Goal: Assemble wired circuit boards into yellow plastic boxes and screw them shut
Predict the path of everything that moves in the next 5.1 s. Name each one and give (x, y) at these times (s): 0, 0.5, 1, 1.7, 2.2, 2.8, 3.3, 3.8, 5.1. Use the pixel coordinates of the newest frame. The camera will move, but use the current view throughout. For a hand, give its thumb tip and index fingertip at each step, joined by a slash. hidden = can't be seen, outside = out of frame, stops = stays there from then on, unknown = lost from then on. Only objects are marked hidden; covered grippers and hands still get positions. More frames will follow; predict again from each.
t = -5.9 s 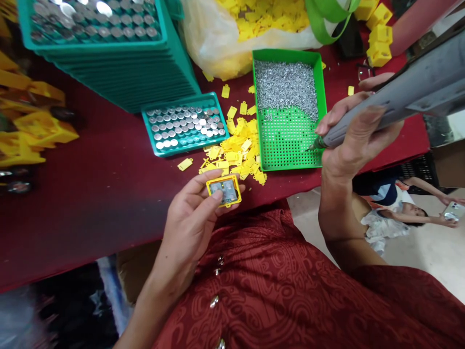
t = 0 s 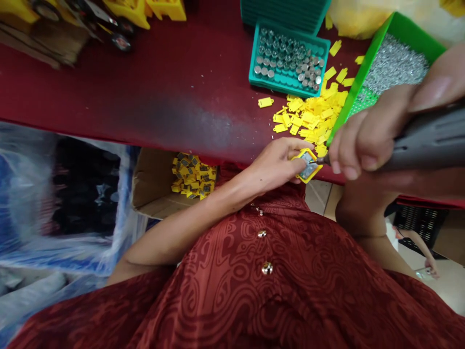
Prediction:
yellow plastic box with circuit board: (307, 166) (283, 144) (242, 125) (228, 116) (243, 120) (238, 116) (242, 117) (232, 104) (232, 112)
gray electric screwdriver: hidden outside (412, 143) stops
silver button battery: hidden hidden hidden hidden (241, 97) (246, 103) (249, 107) (258, 103) (267, 99)
left hand: (311, 170)/(323, 161) (301, 139)/(291, 123) (267, 125)/(256, 107) (230, 96)/(247, 102) (244, 107)/(252, 107) (234, 107)/(243, 102) (237, 110)/(244, 101) (243, 110)/(231, 82) (230, 100)/(234, 94)

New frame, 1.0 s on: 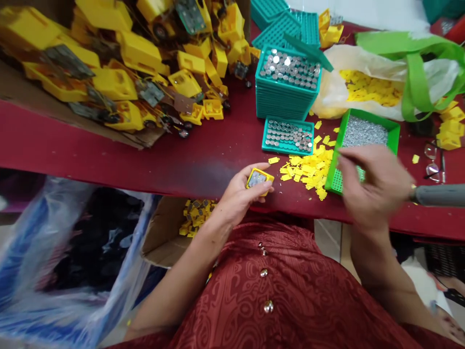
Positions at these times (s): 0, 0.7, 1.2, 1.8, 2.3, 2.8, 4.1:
yellow plastic box with circuit board: (259, 180) (250, 175) (260, 176) (256, 174) (259, 175) (250, 164) (252, 171)
silver button battery: hidden hidden (260, 164) (262, 166) (265, 168) (269, 162) (275, 157)
left hand: (278, 182)/(268, 166) (253, 165)/(262, 164) (262, 170)/(265, 166) (256, 171)/(259, 164) (258, 172)/(260, 163) (259, 168)/(250, 151) (252, 165)/(253, 159)

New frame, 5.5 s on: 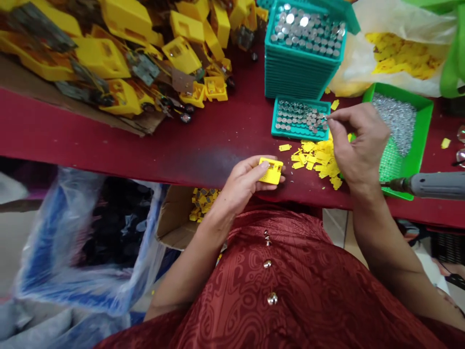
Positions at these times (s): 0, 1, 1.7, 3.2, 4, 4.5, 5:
yellow plastic box with circuit board: (270, 171) (263, 167) (272, 164) (286, 171) (286, 174) stops
row of silver button batteries: hidden hidden (272, 161) (284, 166) (283, 170) stops
left hand: (276, 160)/(278, 162) (268, 158)/(267, 153) (282, 166)/(274, 152) (293, 168)/(292, 160) (298, 172)/(289, 161) (293, 170)/(287, 160) (288, 173)/(290, 164)
right hand: (329, 120)/(323, 124) (315, 129)/(314, 130) (275, 160)/(273, 162) (299, 168)/(295, 171) (303, 166)/(299, 168) (298, 172)/(292, 174) (299, 173)/(297, 174)

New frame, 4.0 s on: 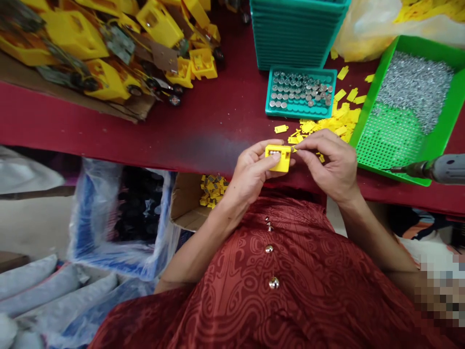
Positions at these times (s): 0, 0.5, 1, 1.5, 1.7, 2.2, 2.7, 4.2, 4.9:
yellow plastic box with circuit board: (278, 158) (277, 158) (279, 159) (287, 173) (296, 181) (305, 190) (301, 163) (294, 137) (290, 133)
row of silver button batteries: (275, 153) (275, 153) (277, 154) (285, 169) (294, 175) (305, 187) (298, 157) (290, 131) (287, 128)
left hand: (290, 155)/(282, 143) (285, 153)/(280, 142) (280, 156)/(283, 146) (292, 169)/(291, 158) (305, 187)/(299, 166) (321, 204)/(308, 173) (311, 161)/(310, 150) (298, 131)/(298, 124) (298, 127)/(295, 119)
right hand: (297, 149)/(292, 151) (292, 156)/(285, 157) (294, 156)/(291, 158) (301, 169)/(300, 171) (308, 183)/(299, 178) (313, 189)/(305, 189) (321, 157)/(314, 159) (295, 148)/(300, 137) (315, 136)/(312, 130)

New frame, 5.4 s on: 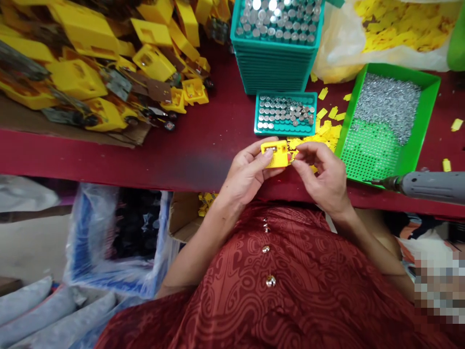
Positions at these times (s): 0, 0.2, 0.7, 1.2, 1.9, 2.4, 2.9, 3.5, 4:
yellow plastic box with circuit board: (275, 154) (280, 163) (256, 156) (255, 158) (269, 158) (269, 162) (272, 166) (275, 162) (305, 172)
gray electric screwdriver: (432, 184) (432, 184) (432, 184) (432, 184) (432, 184) (432, 184) (432, 184) (432, 184) outside
row of silver button batteries: (271, 149) (277, 158) (253, 152) (251, 153) hidden hidden hidden hidden hidden
small yellow battery cover: hidden hidden (284, 163) (289, 148) (270, 154) (269, 155) (271, 160) (274, 157) (305, 168)
left hand: (280, 150)/(279, 141) (283, 158)/(283, 149) (262, 151)/(259, 144) (260, 152)/(256, 145) (275, 160)/(269, 145) (275, 154)/(271, 148) (281, 169)/(273, 155) (287, 167)/(275, 150) (318, 178)/(304, 160)
right hand: (289, 161)/(292, 151) (293, 158)/(292, 160) (289, 159)/(286, 162) (289, 150)/(285, 150) (276, 152)/(275, 154) (274, 155)/(273, 160) (271, 163)/(270, 157) (304, 199)/(316, 200) (456, 180)/outside

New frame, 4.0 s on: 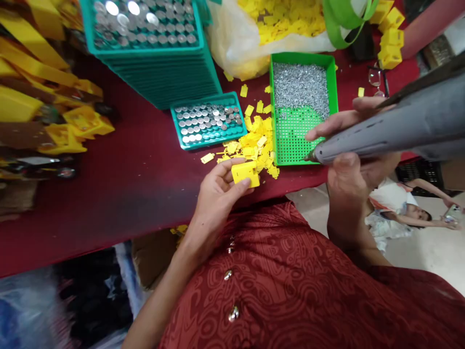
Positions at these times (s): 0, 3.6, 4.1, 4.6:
yellow plastic box with circuit board: (246, 174) (223, 210) hidden hidden
small yellow battery cover: (244, 170) (219, 207) hidden hidden
left hand: (256, 177)/(243, 162) (217, 210)/(226, 199) unknown

